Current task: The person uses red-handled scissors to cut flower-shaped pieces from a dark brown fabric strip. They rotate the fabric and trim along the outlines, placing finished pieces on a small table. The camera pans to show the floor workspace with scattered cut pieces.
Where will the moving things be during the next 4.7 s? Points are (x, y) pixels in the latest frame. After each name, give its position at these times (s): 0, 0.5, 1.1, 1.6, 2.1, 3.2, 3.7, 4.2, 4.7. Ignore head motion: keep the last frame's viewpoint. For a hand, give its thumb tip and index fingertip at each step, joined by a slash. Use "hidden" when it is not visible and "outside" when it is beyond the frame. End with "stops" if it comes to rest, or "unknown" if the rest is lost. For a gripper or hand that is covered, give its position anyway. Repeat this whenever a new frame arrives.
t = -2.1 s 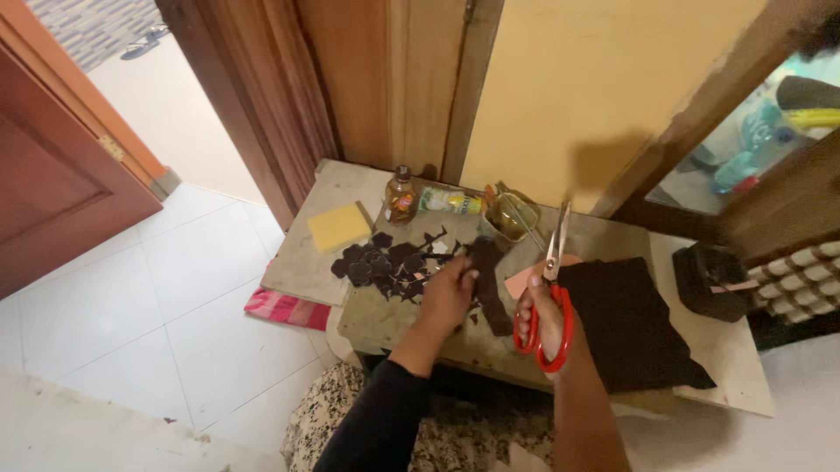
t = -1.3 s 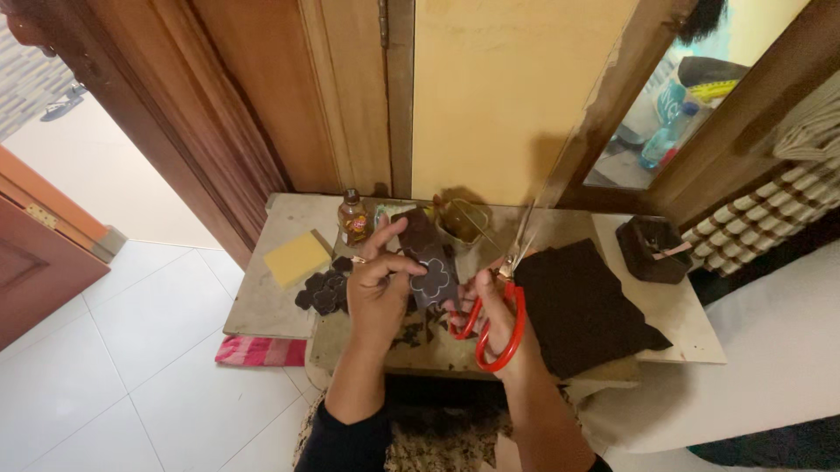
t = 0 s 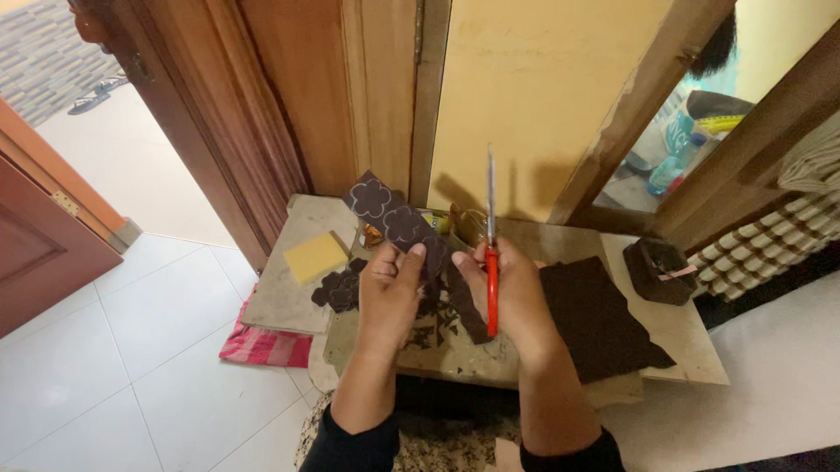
red-handled scissors: (491, 252) (456, 270) (436, 278) (404, 280) (430, 258) (194, 296) (39, 409) (21, 396) (5, 439)
dark brown fabric strip with flower outlines: (398, 223) (386, 228) (371, 230) (322, 237) (376, 216) (81, 285) outside outside outside
left hand: (421, 249)/(430, 243) (409, 249)/(418, 244) (400, 250)/(407, 245) (364, 254)/(370, 244) (427, 248)/(413, 258) (155, 295)/(160, 289) outside outside outside
right hand: (459, 257)/(476, 264) (437, 282)/(454, 286) (419, 289)/(435, 287) (385, 298)/(412, 302) (429, 283)/(442, 267) (198, 314)/(205, 290) (63, 426)/(62, 405) (28, 439)/(25, 442) outside

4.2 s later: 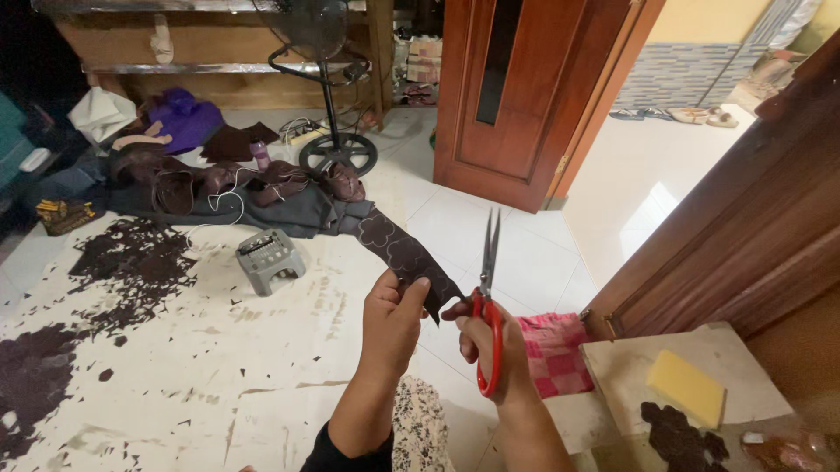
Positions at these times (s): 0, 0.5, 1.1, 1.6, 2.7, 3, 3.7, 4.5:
red-handled scissors: (484, 294) (456, 298) (428, 280) (384, 299) (425, 294) (441, 240) (430, 218) (395, 339)
dark brown fabric strip with flower outlines: (406, 257) (394, 282) (352, 270) (309, 270) (388, 250) (404, 199) (378, 187) (322, 264)
left hand: (425, 279)/(431, 271) (410, 304)/(417, 300) (375, 295)/(377, 283) (321, 291)/(323, 279) (391, 273)/(389, 257) (409, 218)/(408, 209) (392, 211)/(394, 200) (353, 281)/(347, 274)
right hand: (464, 316)/(459, 311) (431, 320)/(435, 316) (398, 300)/(408, 294) (361, 322)/(368, 323) (405, 307)/(403, 310) (419, 251)/(418, 258) (408, 230)/(410, 239) (367, 360)/(376, 353)

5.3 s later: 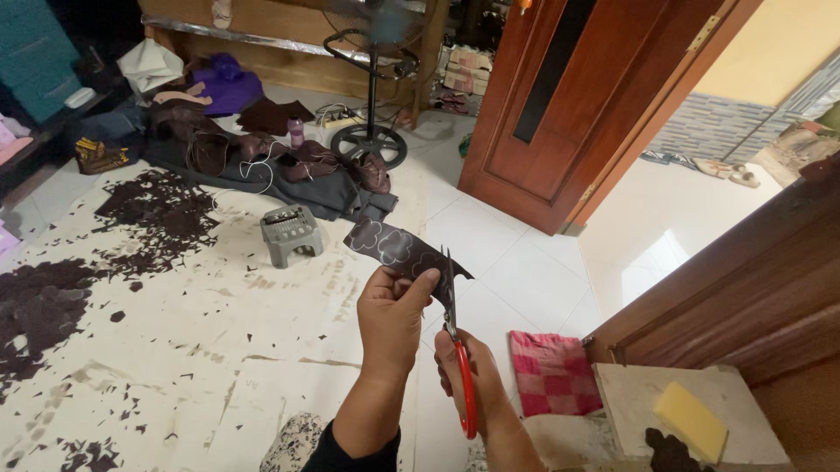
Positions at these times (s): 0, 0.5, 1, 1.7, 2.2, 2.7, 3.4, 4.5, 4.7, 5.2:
red-handled scissors: (454, 334) (452, 339) (459, 345) (462, 354) (450, 347) (455, 343) (450, 345) (445, 341) stops
dark brown fabric strip with flower outlines: (404, 253) (399, 253) (409, 261) (412, 272) (397, 276) (406, 283) (402, 267) (405, 262) stops
left hand: (432, 273)/(423, 268) (425, 276)/(416, 269) (432, 291)/(427, 277) (441, 300)/(434, 287) (428, 299)/(423, 288) (439, 295)/(433, 290) (420, 287)/(420, 283) (422, 289)/(423, 272) (421, 293)/(420, 277) (413, 289)/(413, 267)
right hand: (440, 331)/(438, 357) (438, 341)/(439, 365) (446, 347)/(446, 372) (449, 357)/(447, 379) (440, 348)/(438, 374) (444, 342)/(438, 371) (438, 344)/(438, 372) (438, 338)/(443, 376) (439, 337)/(442, 373) (433, 342)/(436, 377)

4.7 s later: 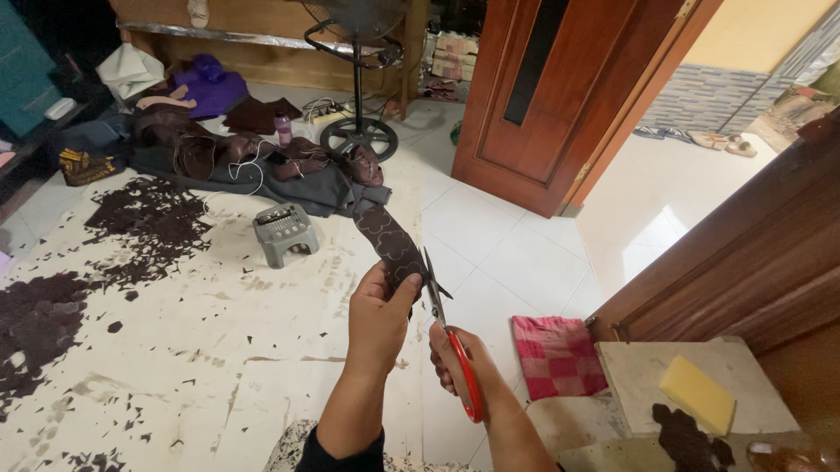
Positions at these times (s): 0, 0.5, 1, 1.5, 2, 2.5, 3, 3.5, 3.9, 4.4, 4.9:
dark brown fabric strip with flower outlines: (392, 244) (395, 242) (409, 251) (410, 248) (409, 244) (408, 246) (414, 247) (420, 240) (415, 246) (424, 231) (422, 229)
left hand: (415, 277)/(413, 261) (406, 273)/(405, 251) (412, 276)/(404, 252) (415, 277)/(407, 256) (414, 276)/(408, 257) (405, 281)/(399, 258) (405, 279)/(400, 266) (419, 276)/(414, 274) (425, 276)/(416, 280) (428, 264)/(428, 265) (417, 258)/(420, 261)
right hand: (436, 321)/(441, 358) (430, 326)/(435, 362) (435, 333)/(429, 366) (436, 331)/(435, 367) (435, 329)/(441, 365) (431, 336)/(443, 367) (429, 338)/(441, 366) (442, 327)/(445, 359) (438, 327)/(437, 357) (446, 311)/(447, 348) (440, 317)/(442, 349)

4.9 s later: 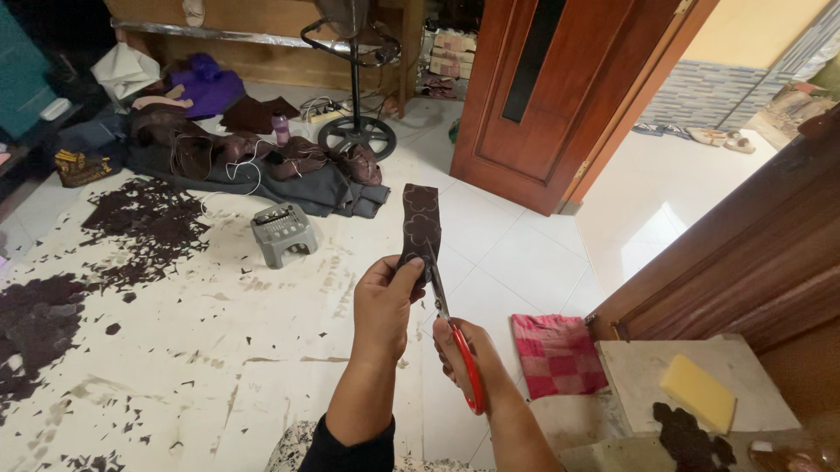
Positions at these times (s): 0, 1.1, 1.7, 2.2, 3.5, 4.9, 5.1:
red-handled scissors: (446, 316) (456, 315) (451, 319) (448, 330) (446, 331) (443, 337) (435, 339)
dark brown fabric strip with flower outlines: (421, 231) (446, 233) (440, 244) (443, 257) (437, 261) (438, 277) (433, 277)
left hand: (417, 260)/(419, 263) (438, 277)/(433, 265) (427, 274)/(429, 273) (405, 273)/(415, 272) (413, 278)/(428, 271) (409, 290)/(414, 285) (393, 283)/(401, 277)
right hand: (440, 320)/(442, 351) (448, 316)/(444, 347) (446, 317)/(442, 350) (440, 328)/(442, 361) (438, 327)/(444, 366) (435, 336)/(440, 370) (427, 339)/(432, 375)

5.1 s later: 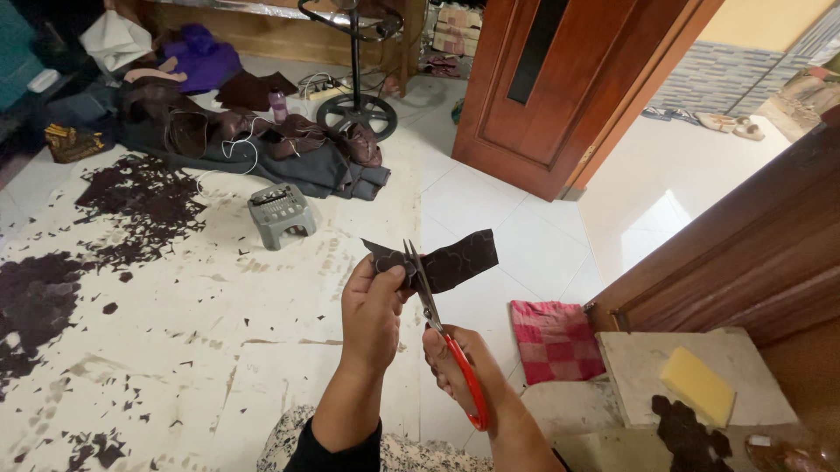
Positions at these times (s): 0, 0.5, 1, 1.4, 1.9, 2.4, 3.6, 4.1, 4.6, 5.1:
red-handled scissors: (438, 329) (442, 318) (443, 322) (441, 311) (450, 299) (425, 309) (447, 316) (447, 319) (430, 329) (431, 324)
dark brown fabric strip with flower outlines: (437, 266) (442, 261) (448, 277) (450, 273) (457, 256) (427, 261) (449, 265) (450, 273) (430, 273) (433, 275)
left hand: (395, 271)/(404, 266) (409, 263)/(419, 261) (408, 267)/(419, 265) (414, 264)/(422, 265) (425, 257)/(426, 264) (393, 265)/(398, 266) (416, 269)/(423, 263) (415, 275)/(422, 271) (396, 271)/(406, 275) (401, 272)/(408, 274)
right hand: (430, 330)/(434, 366) (435, 321)/(429, 351) (433, 320)/(434, 353) (436, 310)/(435, 345) (447, 299)/(435, 333) (419, 308)/(424, 346) (442, 313)/(441, 352) (441, 318)/(445, 356) (427, 328)/(425, 366) (429, 323)/(436, 364)

